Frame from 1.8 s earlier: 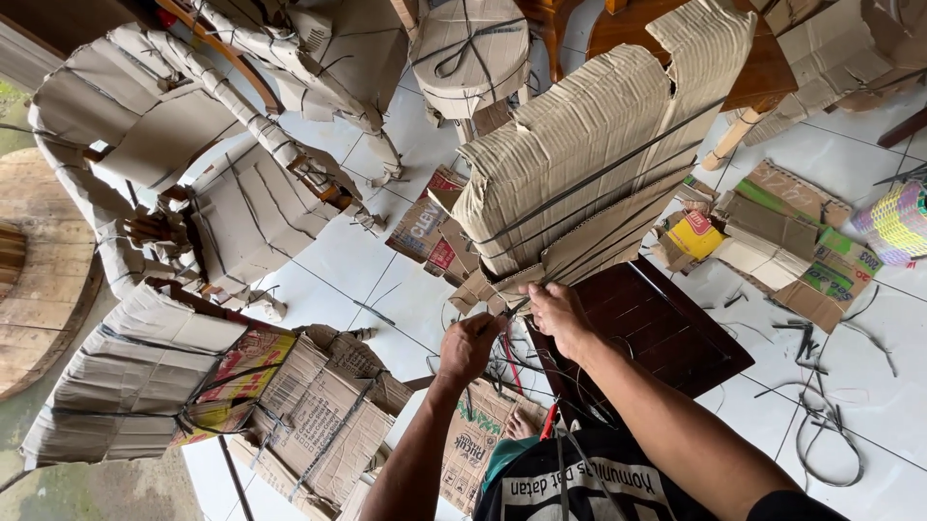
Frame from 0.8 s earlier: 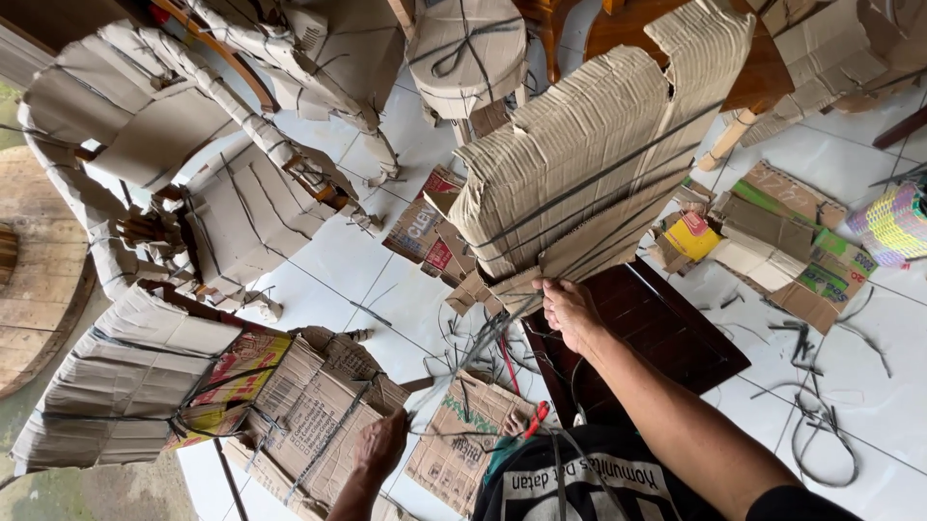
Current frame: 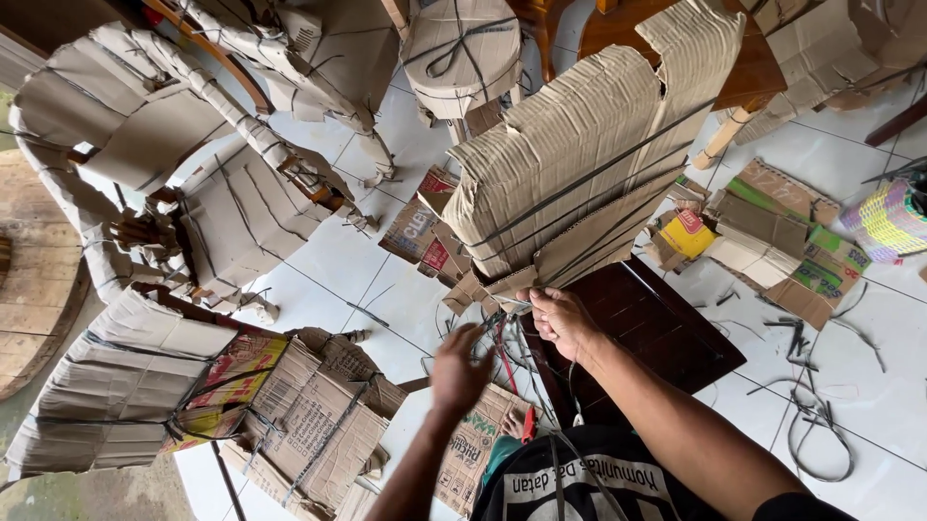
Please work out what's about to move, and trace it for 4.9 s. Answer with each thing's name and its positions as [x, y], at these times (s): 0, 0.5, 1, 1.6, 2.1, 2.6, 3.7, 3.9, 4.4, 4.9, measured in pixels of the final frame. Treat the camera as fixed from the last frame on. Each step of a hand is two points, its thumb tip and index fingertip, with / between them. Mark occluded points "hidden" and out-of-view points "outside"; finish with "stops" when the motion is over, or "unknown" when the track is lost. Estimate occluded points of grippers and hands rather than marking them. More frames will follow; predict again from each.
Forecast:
dark grey tying strap: [503, 316] [513, 312] [517, 303] [516, 306] [507, 315] [512, 302] [504, 309] [506, 308] [504, 293] [486, 304]
left hand: [492, 348]/[481, 328] [507, 332]/[507, 340] [524, 310]/[520, 319] [520, 318]/[519, 322] [485, 349]/[485, 358] [489, 346]/[482, 324] [497, 303]/[498, 313] [501, 307]/[497, 317] [492, 298]/[497, 308] [462, 275]/[476, 284]
right hand: [532, 287]/[522, 295] [536, 280]/[531, 290] [532, 283]/[528, 293] [531, 283]/[531, 294] [544, 276]/[530, 278] [541, 279]/[528, 282] [512, 334]/[509, 343] [518, 320]/[515, 328] [531, 286]/[525, 282] [499, 317]/[490, 317]

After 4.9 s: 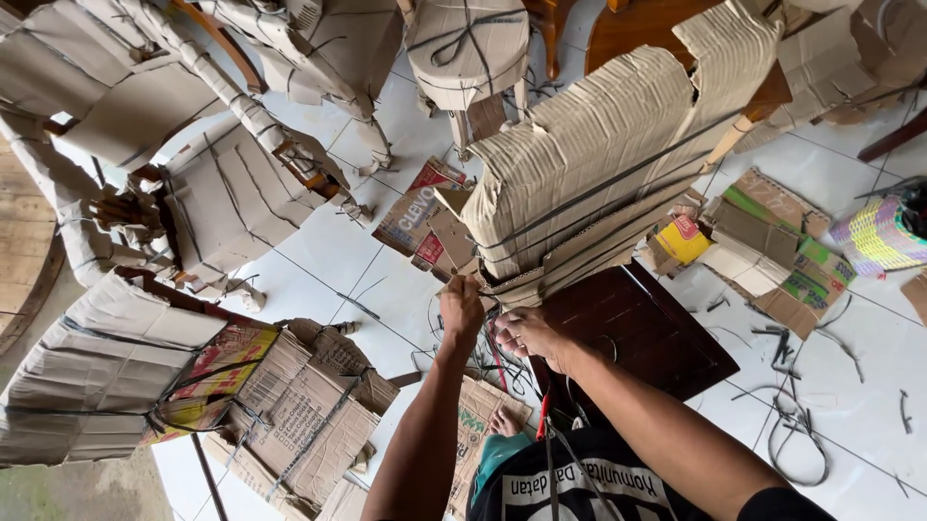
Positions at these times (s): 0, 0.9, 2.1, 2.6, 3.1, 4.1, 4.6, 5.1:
dark grey tying strap: [492, 305] [502, 308] [501, 306] [495, 306] [504, 280] [497, 293] [503, 295] [507, 296]
left hand: [469, 274]/[483, 284] [489, 295]/[490, 305] [499, 309]/[500, 319] [495, 301]/[494, 317] [474, 278]/[470, 287] [479, 285]/[474, 271] [472, 264]/[470, 267] [500, 286]/[502, 291]
right hand: [505, 319]/[495, 318] [516, 314]/[514, 337] [514, 307]/[509, 306] [507, 305]/[512, 322] [549, 270]/[549, 281] [504, 301]/[515, 326] [534, 309]/[531, 328] [521, 304]/[518, 318]

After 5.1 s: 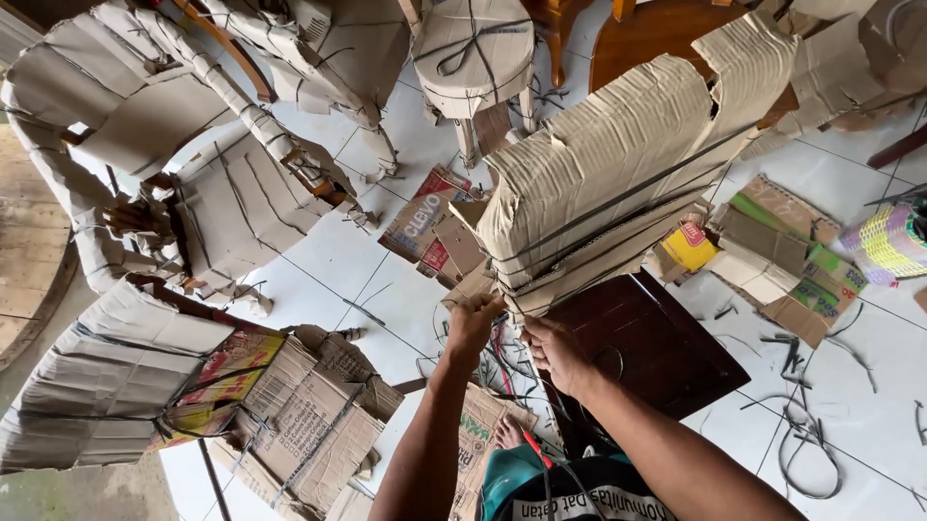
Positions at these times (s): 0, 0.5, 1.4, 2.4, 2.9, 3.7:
dark grey tying strap: [511, 310] [506, 310] [510, 315] [521, 326] [534, 292] [537, 281]
left hand: [505, 299]/[506, 304] [489, 299]/[493, 298] [486, 306]/[494, 310] [515, 303]/[514, 306] [516, 296]/[512, 301] [519, 296]/[511, 301]
right hand: [525, 317]/[522, 332] [524, 331]/[513, 329] [529, 341]/[513, 339] [539, 343]/[533, 348] [558, 274]/[558, 278] [566, 262]/[566, 263]

